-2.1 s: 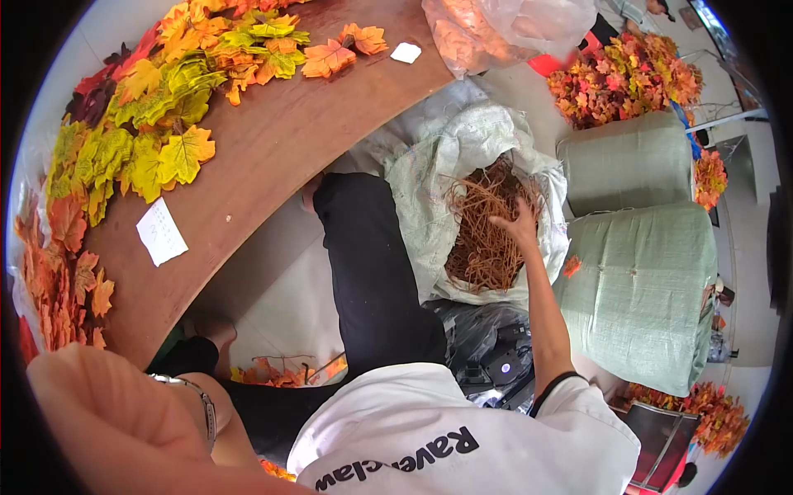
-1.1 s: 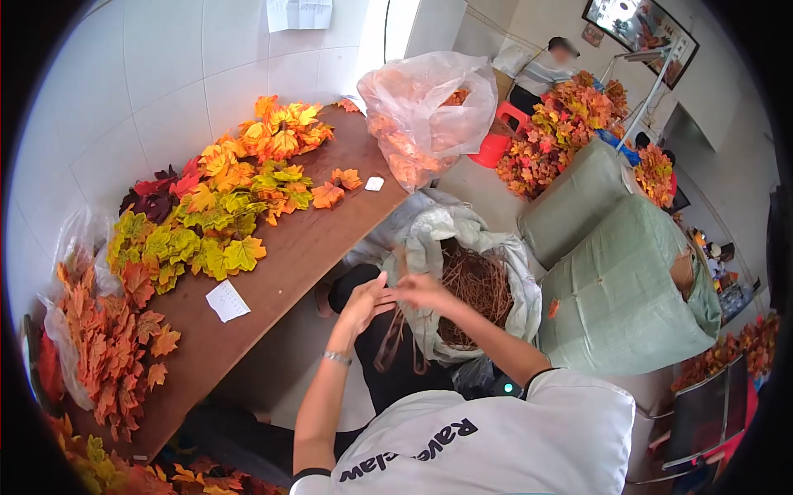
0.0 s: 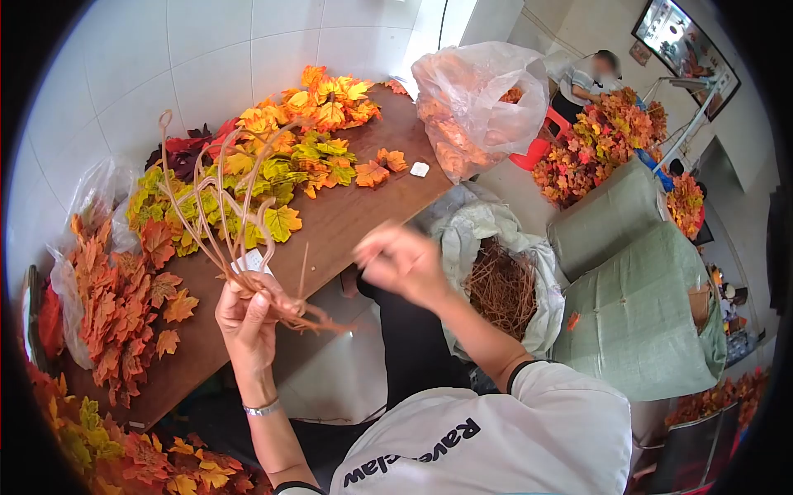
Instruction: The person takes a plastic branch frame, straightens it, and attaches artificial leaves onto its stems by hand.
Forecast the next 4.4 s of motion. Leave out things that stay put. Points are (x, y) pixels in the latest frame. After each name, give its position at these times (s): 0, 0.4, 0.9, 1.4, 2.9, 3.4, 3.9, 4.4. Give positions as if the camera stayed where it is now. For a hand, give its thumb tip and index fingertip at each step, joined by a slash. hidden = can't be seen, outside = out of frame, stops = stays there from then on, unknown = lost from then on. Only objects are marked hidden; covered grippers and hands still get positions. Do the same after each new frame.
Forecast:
brown plastic branch frame: (235, 235) (287, 256) (271, 227) (298, 312) (282, 386) (230, 406) (272, 388) (287, 429)
left hand: (262, 289)/(266, 284) (277, 285)/(280, 262) (251, 281)/(260, 261) (234, 367)/(249, 379) (251, 439)/(270, 446) (237, 452)/(262, 450) (264, 420)/(286, 405) outside
right hand: (372, 280)/(361, 248) (340, 281)/(330, 278) (335, 284)/(329, 277) (393, 298)/(400, 303) (369, 340)/(389, 346) (374, 357)/(366, 341) (364, 329)/(354, 340) (526, 184)/(521, 188)

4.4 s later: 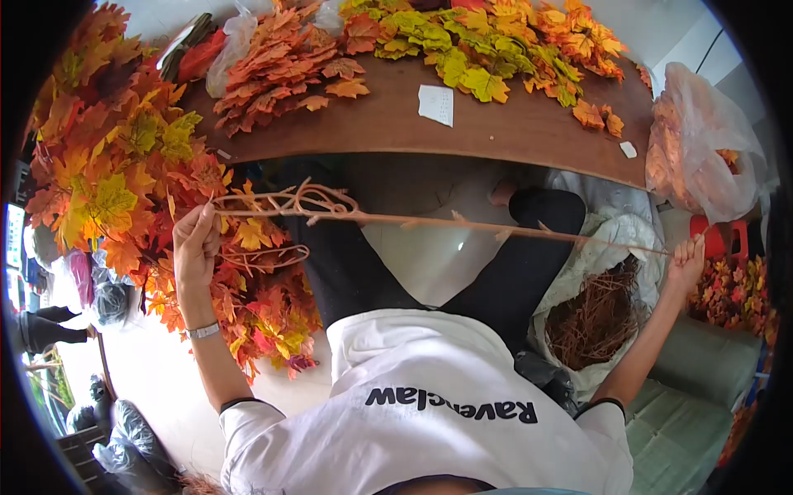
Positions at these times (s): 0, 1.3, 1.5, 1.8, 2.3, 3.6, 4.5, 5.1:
brown plastic branch frame: (359, 217) (461, 175) (413, 205) (411, 241) (399, 187) (397, 199) (421, 179) (362, 152)
left hand: (203, 208)/(212, 227) (394, 200)/(402, 210) (317, 181)/(330, 203) (168, 211)/(181, 219) (168, 171)/(184, 157) (359, 178)/(366, 175) (392, 164)/(409, 151) (305, 173)/(322, 193)
right hand: (703, 236)/(698, 236) (460, 182)/(428, 184) (485, 213)/(477, 237) (608, 221)/(600, 245) (602, 181)/(597, 204) (478, 152)/(450, 145) (459, 197)/(448, 186) (398, 172)/(389, 162)

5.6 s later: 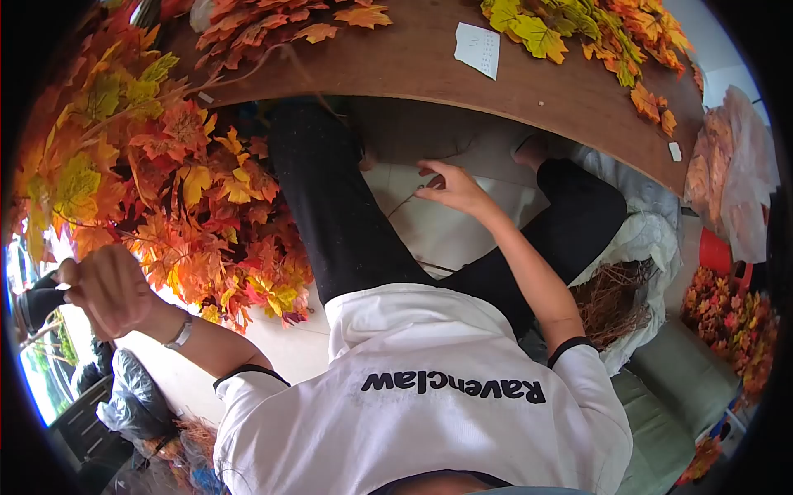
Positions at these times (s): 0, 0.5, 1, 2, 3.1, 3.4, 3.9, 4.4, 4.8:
brown plastic branch frame: (285, 80) (288, 98) (424, 110) (450, 101) (448, 77) (477, 86) (483, 92) (477, 94) (467, 120)
coral-red maple leaf sprig: hidden outside outside outside (504, 20) (492, 37) (494, 46) (500, 57) (495, 78)
left hand: (80, 283)/(79, 278) (245, 255)/(251, 236) (426, 189)/(428, 175) (445, 157)/(468, 173) (454, 85)/(453, 79) (481, 95)/(475, 87) (486, 102)/(478, 94) (480, 99)/(472, 92) (455, 83)/(452, 77)
right hand: (419, 196)/(419, 166) (408, 139)/(405, 129) (493, 215)/(488, 219) outside (504, 66)/(499, 72) (509, 80)/(498, 85) (508, 91)/(497, 93) (503, 99)/(493, 85) (487, 111)/(484, 82)

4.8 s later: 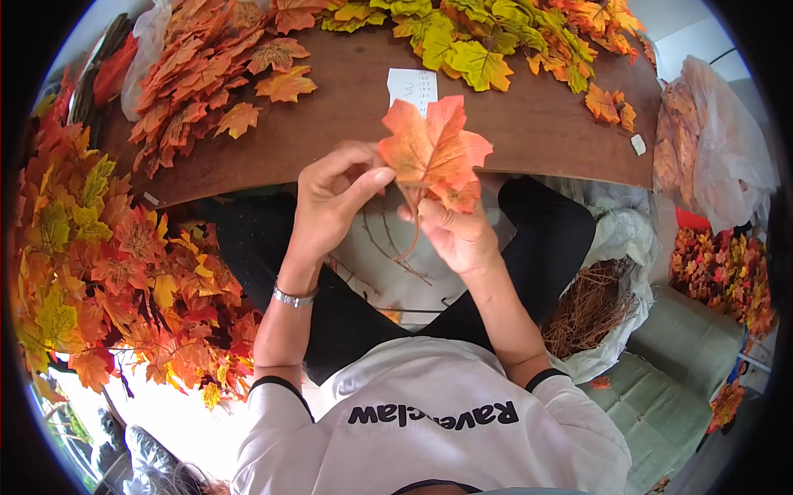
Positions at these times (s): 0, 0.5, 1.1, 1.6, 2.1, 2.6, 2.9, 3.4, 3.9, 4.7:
brown plastic branch frame: (409, 217) (396, 249) (340, 230) (361, 153) (367, 155) (363, 161) (363, 159) (359, 160) (361, 160) (356, 155)
coral-red maple leaf sprig: (434, 155) (441, 184) (445, 268) (413, 186) (408, 212) (405, 217) (401, 219) (397, 223) (400, 222) (395, 231)
yellow-green maple leaf sprig: hidden hidden (506, 35) (522, 89) (410, 108) (404, 118) (397, 108) (408, 116) (411, 115) (422, 115)
left hand: (388, 177)/(384, 167) (401, 192)/(401, 186) (390, 318)/(388, 303) (420, 167)/(418, 159) (413, 174)/(408, 160) (411, 176)/(409, 156) (408, 173)/(402, 156) (408, 178)/(403, 159) (408, 177)/(404, 158) (401, 174)/(403, 157)
right hand: (429, 204)/(422, 160) (496, 85)/(491, 81) (530, 33)/(527, 31) (525, 89)/(508, 80) (448, 133)/(420, 131) (444, 143)/(416, 147) (448, 137)/(412, 145) (445, 142)/(414, 148) (445, 142)/(418, 150) (430, 164)/(420, 155)

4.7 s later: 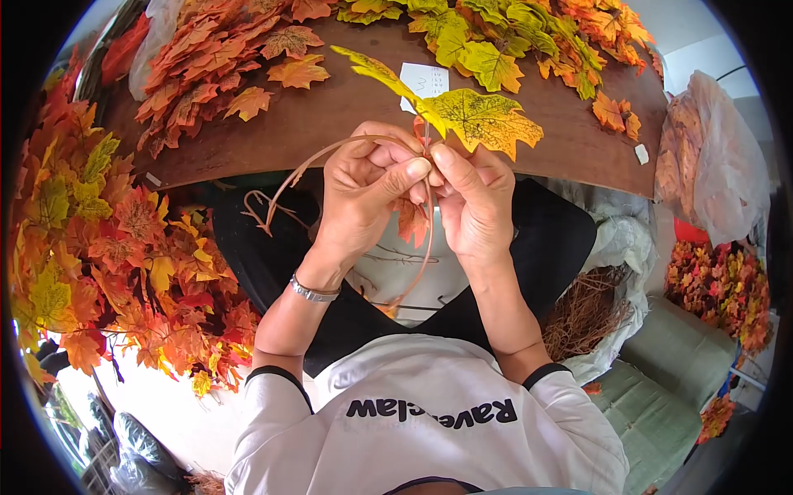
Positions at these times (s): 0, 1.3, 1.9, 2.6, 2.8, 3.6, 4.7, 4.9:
brown plastic branch frame: (372, 140) (349, 203) (364, 199) (403, 211) (412, 217) (450, 246) (418, 245) (416, 242)
coral-red maple leaf sprig: (414, 213) (419, 271) (438, 277) (468, 293) (488, 297) (476, 317) (466, 324) (476, 331)
yellow-green maple leaf sprig: (440, 105) (384, 269) (396, 274) (439, 283) (450, 292) (419, 319) (427, 305) (422, 301)
orange maple leaf sprig: hidden (628, 123) (637, 125) (629, 121) (484, 230) (498, 213) (452, 214) (458, 210)
left hand: (416, 161)/(419, 146) (357, 238)/(364, 215) (369, 257)/(378, 233) (402, 271)/(417, 247) (417, 271)/(433, 248) (446, 258)/(434, 243) (441, 260)/(424, 241) (441, 256)/(429, 238)
right hand: (445, 153)/(435, 145) (630, 114)/(628, 107) (642, 117)/(639, 111) (647, 156)/(637, 124) (542, 245)/(523, 200) (497, 248)/(486, 249) (457, 253)/(442, 207) (458, 259)/(445, 212)

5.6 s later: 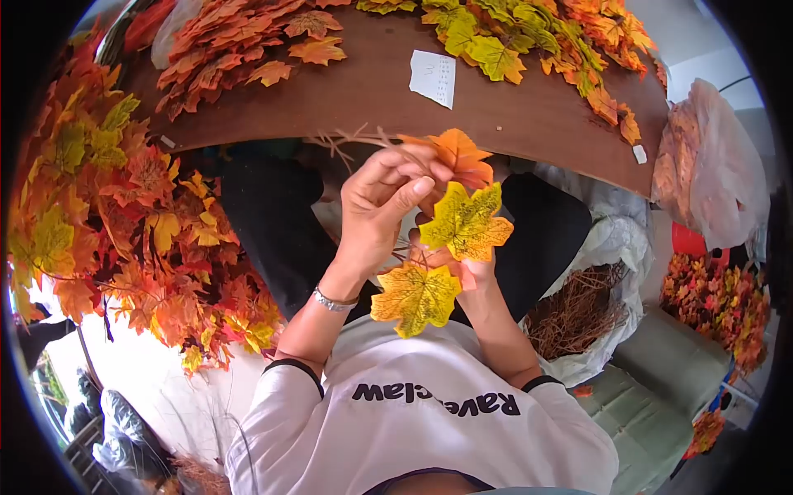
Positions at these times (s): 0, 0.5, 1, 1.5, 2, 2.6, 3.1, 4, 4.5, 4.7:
brown plastic branch frame: (390, 146) (378, 116) (362, 106) (316, 165) (296, 154) (291, 150) (296, 122) (354, 129) (345, 125) (364, 122)
coral-red maple leaf sprig: (456, 266) (432, 280) (417, 250) hidden hidden hidden (342, 194) (364, 239) (357, 236) (371, 220)
yellow-green maple leaf sprig: (442, 257) (458, 268) (404, 254) (385, 206) (359, 194) (356, 195) (362, 211) (384, 258) (381, 253) (395, 250)
orange maple leaf sprig: (452, 155) (452, 161) (424, 164) (407, 164) (378, 148) (374, 148) (371, 144) (408, 190) (405, 186) (400, 179)
coral-red maple leaf sprig: outside outside outside outside outside outside (386, 61) (389, 94) (407, 108) (408, 106)
left hand: (422, 179)/(421, 160) (401, 137)/(396, 113) (384, 125)/(384, 115) (389, 167)/(393, 163) (360, 161)/(365, 152) (359, 158)/(363, 151) (348, 141)/(341, 134) (387, 156)/(370, 144) (379, 150)/(370, 138) (370, 134)/(367, 121)
right hand: (479, 206)/(442, 182) (451, 204)/(432, 210) (420, 215)/(395, 197) (356, 56)/(355, 59) outside outside (381, 73)/(374, 72) (406, 130)/(395, 131) (396, 141)/(391, 133) (398, 143)/(393, 134)

